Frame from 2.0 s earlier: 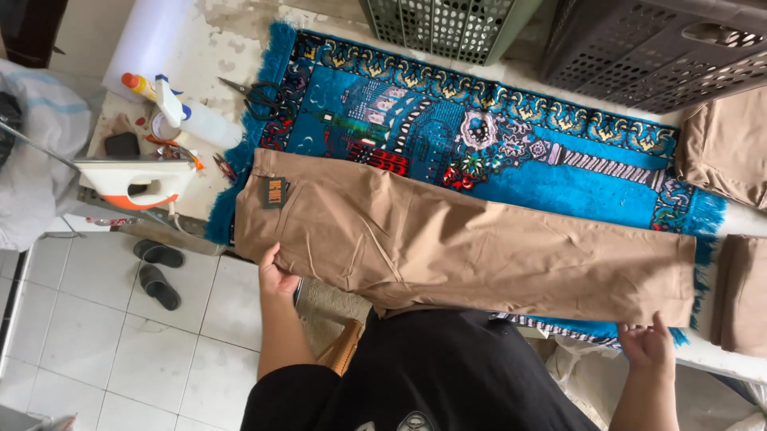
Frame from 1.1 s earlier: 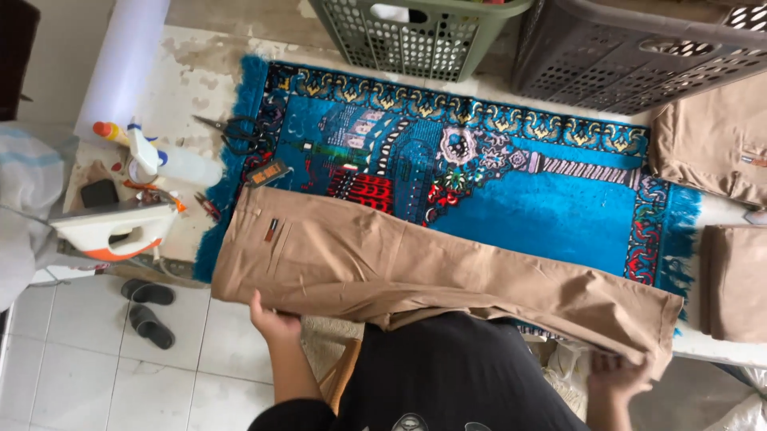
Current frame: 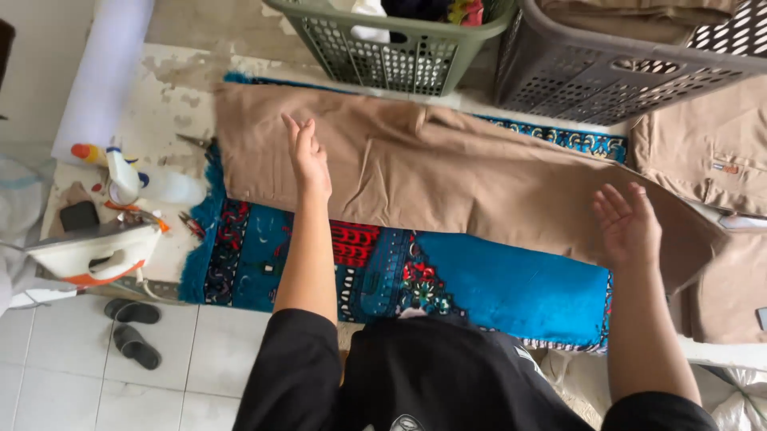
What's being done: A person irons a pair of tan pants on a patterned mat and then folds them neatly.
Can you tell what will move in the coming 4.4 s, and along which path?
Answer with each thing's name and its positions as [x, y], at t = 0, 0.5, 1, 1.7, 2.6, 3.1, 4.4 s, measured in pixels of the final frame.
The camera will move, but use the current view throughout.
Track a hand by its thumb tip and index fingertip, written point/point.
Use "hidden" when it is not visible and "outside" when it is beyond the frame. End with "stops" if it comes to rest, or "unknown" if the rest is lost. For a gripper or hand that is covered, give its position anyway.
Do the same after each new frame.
tan pants: [449, 174] [445, 176] [440, 175] [428, 259] [419, 258] [416, 242] [428, 243]
left hand: [309, 123]/[283, 118] [314, 188]/[306, 205] [301, 181]/[295, 190] [273, 275]/[265, 289] [354, 228]/[345, 204] [353, 213]/[339, 196] [340, 209]/[325, 187]
right hand: [638, 188]/[630, 185] [587, 247]/[585, 260] [607, 244]/[608, 243] [590, 330]/[591, 345] [398, 190]/[402, 180] [448, 161]/[453, 156] [377, 228]/[377, 204]

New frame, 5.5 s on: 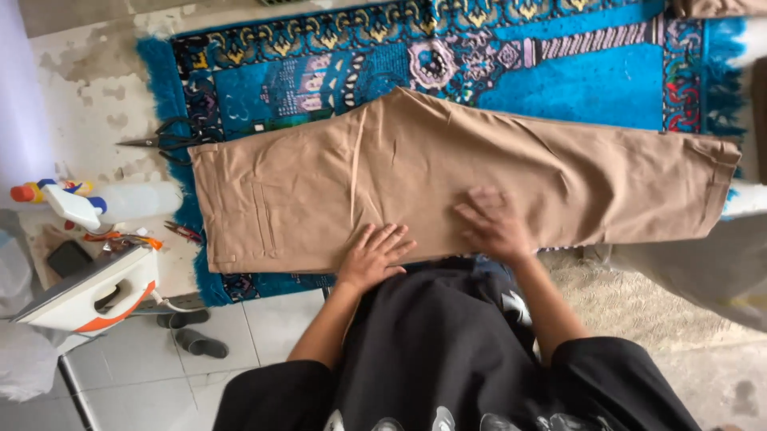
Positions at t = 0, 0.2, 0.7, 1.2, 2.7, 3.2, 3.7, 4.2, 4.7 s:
tan pants: [449, 182] [452, 181] [458, 186] [471, 186] [475, 187] [460, 187] [458, 186] [453, 185] [446, 188]
left hand: [407, 271]/[416, 240] [400, 267]/[412, 244] [412, 256]/[411, 228] [435, 239]/[430, 212] [462, 136]/[439, 109] [531, 179]/[535, 144] [527, 175]/[517, 131] [524, 172]/[516, 131] [530, 166]/[516, 127]
right hand: [464, 233]/[458, 205] [592, 217]/[609, 191] [692, 214]/[693, 240] [705, 157]/[704, 140] [675, 169]/[686, 143] [570, 134]/[571, 129] [567, 126]/[577, 122] [691, 166]/[687, 140] [711, 145]/[708, 148]

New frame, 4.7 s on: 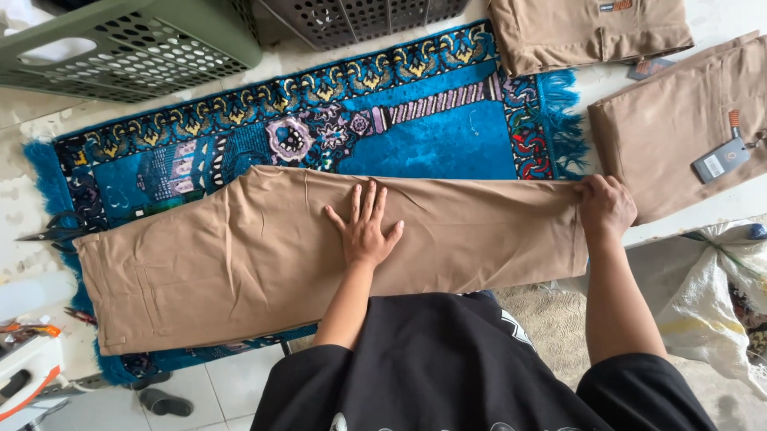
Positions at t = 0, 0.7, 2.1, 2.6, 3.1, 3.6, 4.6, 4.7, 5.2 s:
tan pants: [330, 248] [337, 248] [344, 240] [349, 244] [349, 241] [331, 238] [277, 246] [253, 232] [308, 192]
left hand: [402, 222]/[383, 186] [416, 217]/[405, 192] [568, 187]/[567, 181] [575, 176]/[571, 172] [375, 279]/[354, 258] [231, 322]/[241, 331] [106, 300]/[128, 285] [59, 296]/[83, 272] [134, 292]/[158, 279]
right hand: [583, 182]/[582, 184] [560, 223]/[588, 204] [569, 267]/[575, 269] [576, 261]/[575, 265] [590, 264]/[570, 256] [543, 251]/[528, 258] [557, 179]/[557, 132] [568, 149]/[540, 103] [546, 173]/[532, 161]

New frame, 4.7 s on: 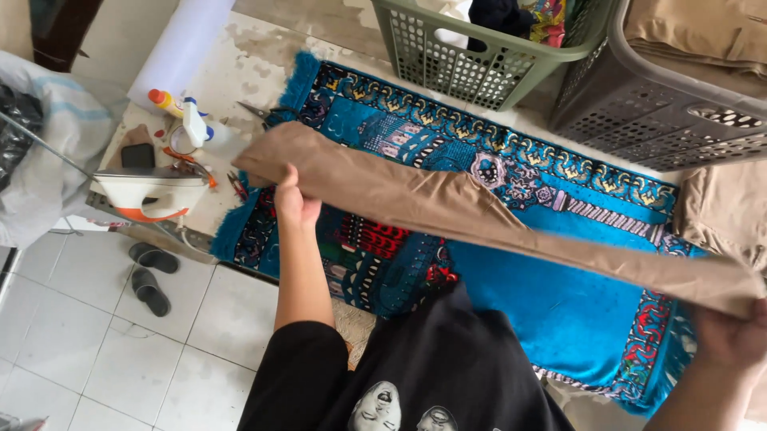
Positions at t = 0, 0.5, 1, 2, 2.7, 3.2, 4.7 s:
tan pants: [467, 213] [472, 210] [473, 224] [471, 228] [473, 230] [463, 231] [484, 231]
left hand: [287, 161]/[299, 154] [305, 192]/[314, 194] [360, 232]/[345, 235] [439, 272]/[432, 243] [528, 288]/[545, 269] [532, 293]/[541, 268] [356, 222]/[344, 201]
right hand: [762, 305]/[736, 263] [654, 315]/[642, 300] [591, 325]/[605, 335] [623, 333]/[636, 313] [553, 254]/[552, 227] [561, 258]/[564, 231] [653, 286]/[677, 272]

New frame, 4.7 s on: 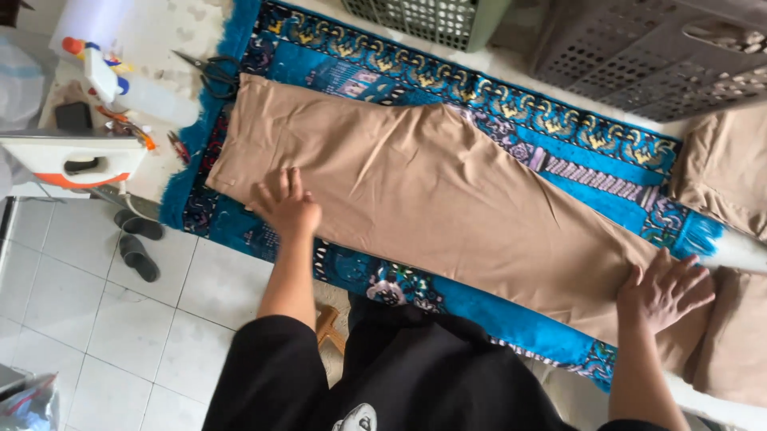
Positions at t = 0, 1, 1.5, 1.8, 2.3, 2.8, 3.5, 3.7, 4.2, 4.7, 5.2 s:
tan pants: [449, 201] [434, 209] [429, 201] [432, 205] [447, 204] stops
white spray bottle: [141, 92] [141, 92] [141, 92] [141, 92] [141, 92] [141, 92] [141, 92] [164, 113] [365, 274] [430, 327] [485, 364]
left hand: [305, 191]/[294, 167] [366, 153]/[366, 125] [420, 191]/[425, 163] [422, 188]/[426, 161] [413, 244]/[419, 216] [250, 160]/[238, 136] [219, 181]/[217, 160] [225, 187]/[227, 170] [218, 184]/[219, 164] [241, 201]/[229, 178] [343, 261]/[354, 242]
right hand: [636, 266]/[666, 250] [624, 295]/[654, 290] [512, 242]/[525, 215] [631, 307]/[662, 296] [485, 281]/[500, 256] [483, 276]/[501, 252] [131, 113]/[138, 54] [154, 119]/[141, 78] [360, 242]/[368, 243] [429, 300]/[436, 300] [503, 342]/[504, 338]

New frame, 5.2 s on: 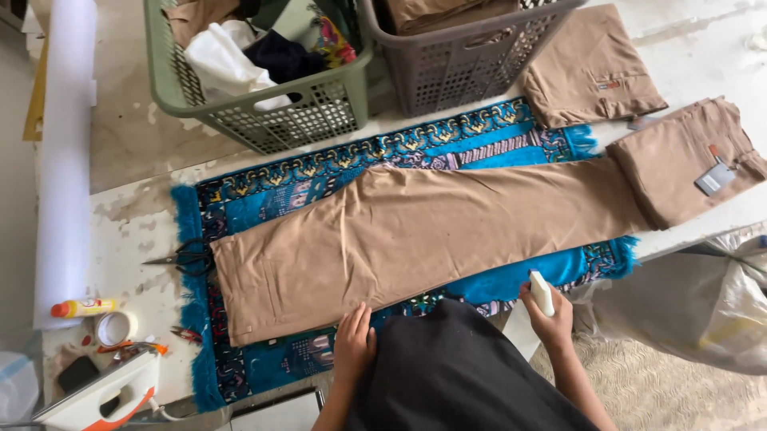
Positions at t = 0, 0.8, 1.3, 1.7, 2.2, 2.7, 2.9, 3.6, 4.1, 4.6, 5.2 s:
white spray bottle: [527, 318] [540, 278] [566, 291] [562, 322] [563, 322] [565, 326] [567, 323] [547, 316] [561, 316] [561, 319] [580, 294]
left hand: [372, 327]/[370, 307] [407, 313]/[409, 287] [408, 312]/[406, 288] [410, 314]/[407, 288] stops
right hand: [524, 291]/[523, 290] [520, 256]/[526, 252] [550, 269]/[556, 267] [546, 297]/[553, 297] [560, 290]/[567, 295] [571, 294]/[579, 303] [578, 292]/[582, 297] [548, 287]/[549, 288] [566, 286]/[573, 286] [569, 292]/[573, 291] [595, 263]/[598, 264]

